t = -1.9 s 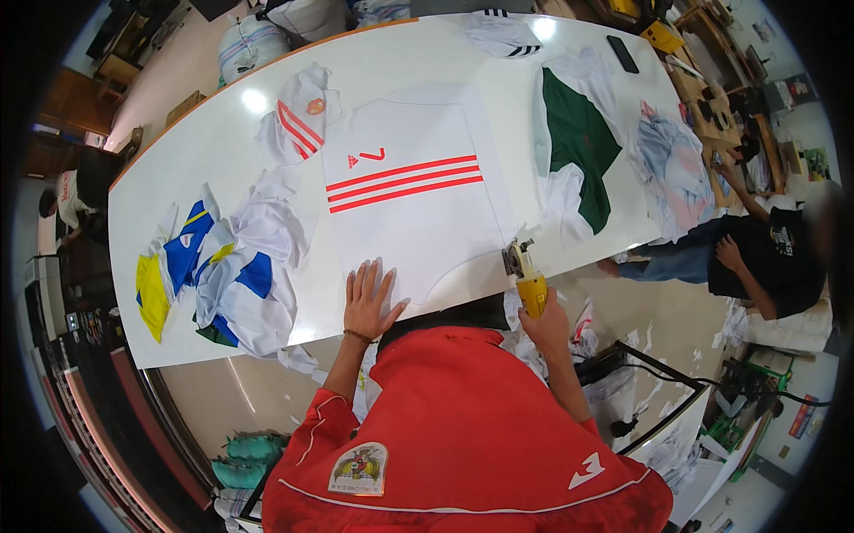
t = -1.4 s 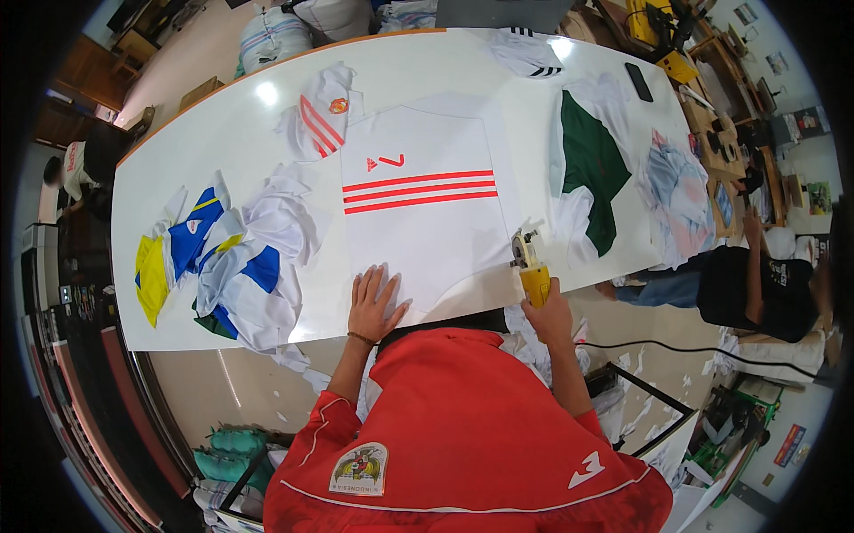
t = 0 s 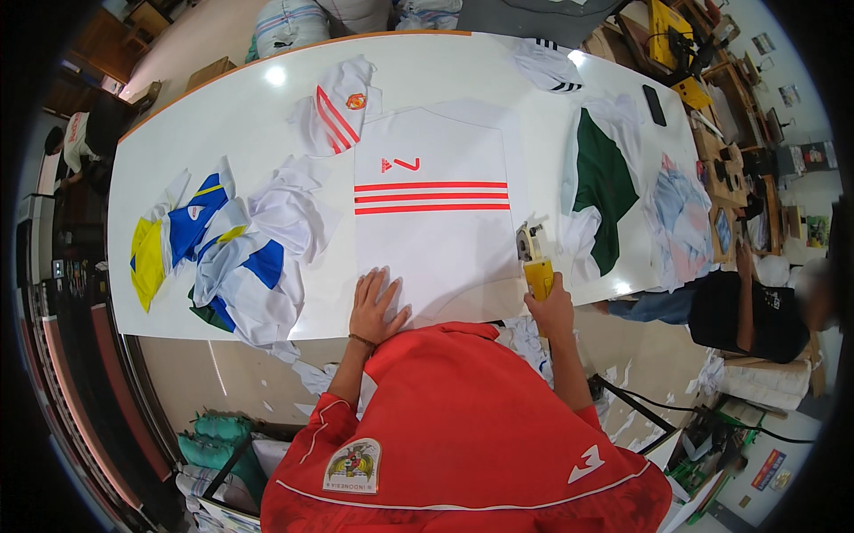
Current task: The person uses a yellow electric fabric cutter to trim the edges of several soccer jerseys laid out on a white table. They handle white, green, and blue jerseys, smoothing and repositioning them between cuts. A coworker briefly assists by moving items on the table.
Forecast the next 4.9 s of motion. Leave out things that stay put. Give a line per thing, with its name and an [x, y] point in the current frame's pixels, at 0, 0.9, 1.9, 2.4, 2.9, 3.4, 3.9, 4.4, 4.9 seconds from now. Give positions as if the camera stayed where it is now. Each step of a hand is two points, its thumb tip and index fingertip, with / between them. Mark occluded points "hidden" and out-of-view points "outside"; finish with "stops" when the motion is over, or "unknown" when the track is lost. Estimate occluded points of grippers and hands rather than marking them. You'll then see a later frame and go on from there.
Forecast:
yellow electric fabric cutter: [536, 264] [529, 192] [532, 205] [552, 318] [550, 301] [543, 282] [531, 248] [524, 209] [539, 207]
white red-striped panel with number 7: [432, 208] [432, 208] [384, 238] [418, 245] stops
left hand: [406, 309]/[399, 280] [406, 309]/[397, 281] [303, 277]/[302, 261] [489, 280]/[490, 239] [428, 269]/[402, 230] unknown
right hand: [528, 295]/[549, 282] [523, 224]/[544, 212] [521, 231]/[538, 218] [548, 343]/[564, 322] [548, 326]/[565, 305] [541, 309]/[556, 289] [528, 279]/[547, 259] [520, 240]/[540, 225] [549, 236]/[557, 210]

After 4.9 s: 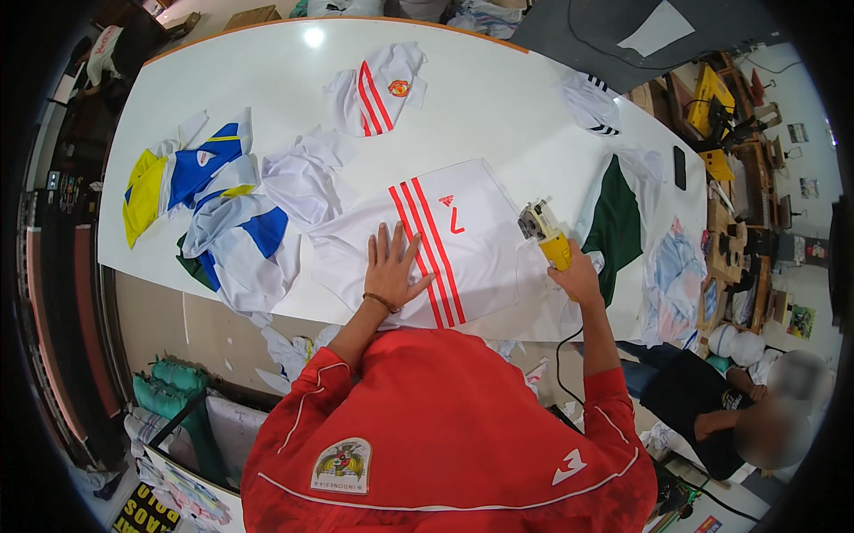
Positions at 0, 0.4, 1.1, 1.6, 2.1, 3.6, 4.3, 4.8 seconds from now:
yellow electric fabric cutter: [550, 240] [541, 223] [515, 178] [533, 150] [579, 172] [602, 202] stops
white red-striped panel with number 7: [426, 251] [425, 251] [425, 252] [420, 249] [438, 235] [496, 223] [468, 212] [503, 319]
white red-striped panel with crest: [376, 92] [376, 92] [376, 92] [376, 92] [376, 92] [376, 92] [378, 90] [390, 137]
right hand: [551, 270]/[565, 246] [545, 255]/[558, 227] [521, 213]/[537, 182] [529, 170]/[535, 164] [576, 187]/[589, 182] [542, 268]/[548, 259] [498, 260]/[517, 246] [458, 192]/[471, 166]

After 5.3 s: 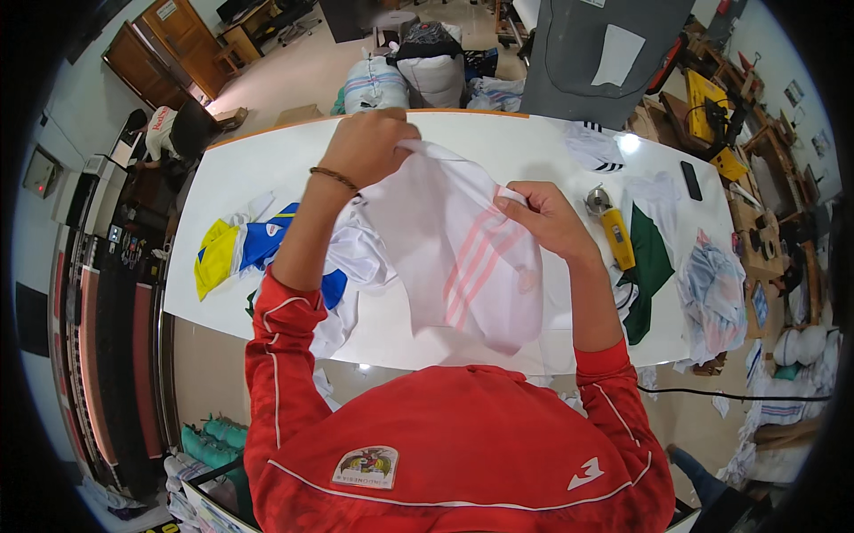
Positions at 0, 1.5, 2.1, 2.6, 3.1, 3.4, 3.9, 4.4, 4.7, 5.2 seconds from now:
white red-striped panel with number 7: [500, 292] [500, 292] [500, 292] [500, 292] [500, 292] [500, 292] [492, 279] [485, 265] [480, 258] [443, 247]
white red-striped panel with crest: [467, 253] [509, 210] [499, 182] [493, 222] [499, 248] [496, 261] [496, 262] [497, 263] [494, 261] [465, 260]
left hand: [406, 153]/[416, 144] [425, 163]/[428, 168] [409, 141]/[416, 132] [413, 264]/[421, 251] [435, 301]/[431, 290] [425, 312]/[422, 306] [417, 316]/[415, 313] [419, 319]/[413, 308] [445, 284]/[448, 284] [439, 283]/[429, 288]
right hand: [497, 202]/[498, 206] [617, 168]/[584, 154] [620, 146]/[600, 146] [594, 271]/[592, 270] [577, 305]/[581, 305] [578, 317]/[584, 316] [579, 321]/[584, 320] [573, 310]/[583, 313] [541, 279]/[545, 279] [467, 311]/[472, 297]

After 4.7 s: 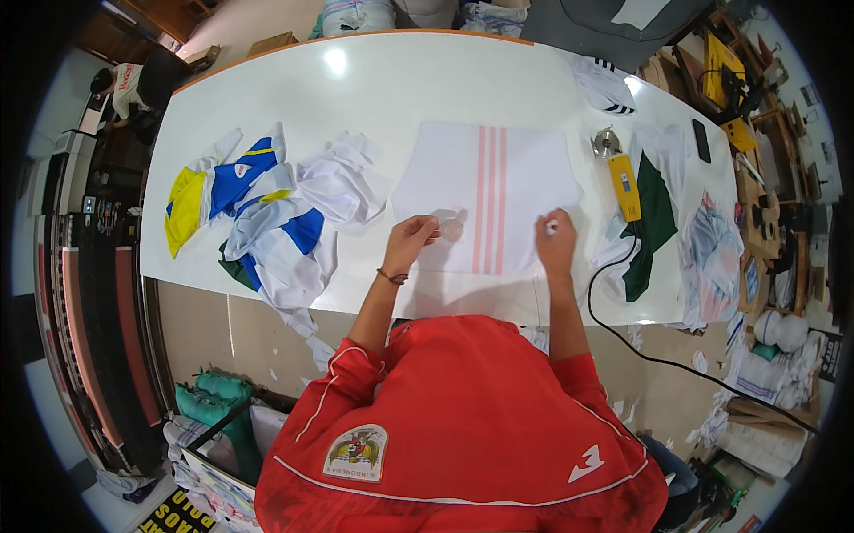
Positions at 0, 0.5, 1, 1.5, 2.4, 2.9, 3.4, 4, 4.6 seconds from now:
white red-striped panel with number 7: [488, 213] [438, 195] [435, 196] [432, 199] [435, 202] [452, 255] [489, 167] [483, 223] [482, 226]
white red-striped panel with crest: [490, 199] [458, 197] [454, 200] [452, 200] [453, 201] [475, 210] [489, 174] [480, 228] [479, 230]
left hand: [433, 222]/[436, 221] [426, 220]/[415, 224] [401, 217]/[394, 215] [411, 240]/[388, 211] [418, 247]/[406, 245] [424, 127]/[422, 119] [446, 210]/[446, 204] [431, 279]/[436, 272] [429, 286]/[434, 277]
right hand: [539, 221]/[544, 221] [457, 253]/[463, 238] [488, 249]/[503, 233] [486, 249]/[500, 244] [490, 250]/[499, 254] [554, 149]/[569, 144] [541, 224]/[542, 222] [513, 289]/[511, 288] [517, 295]/[511, 289]

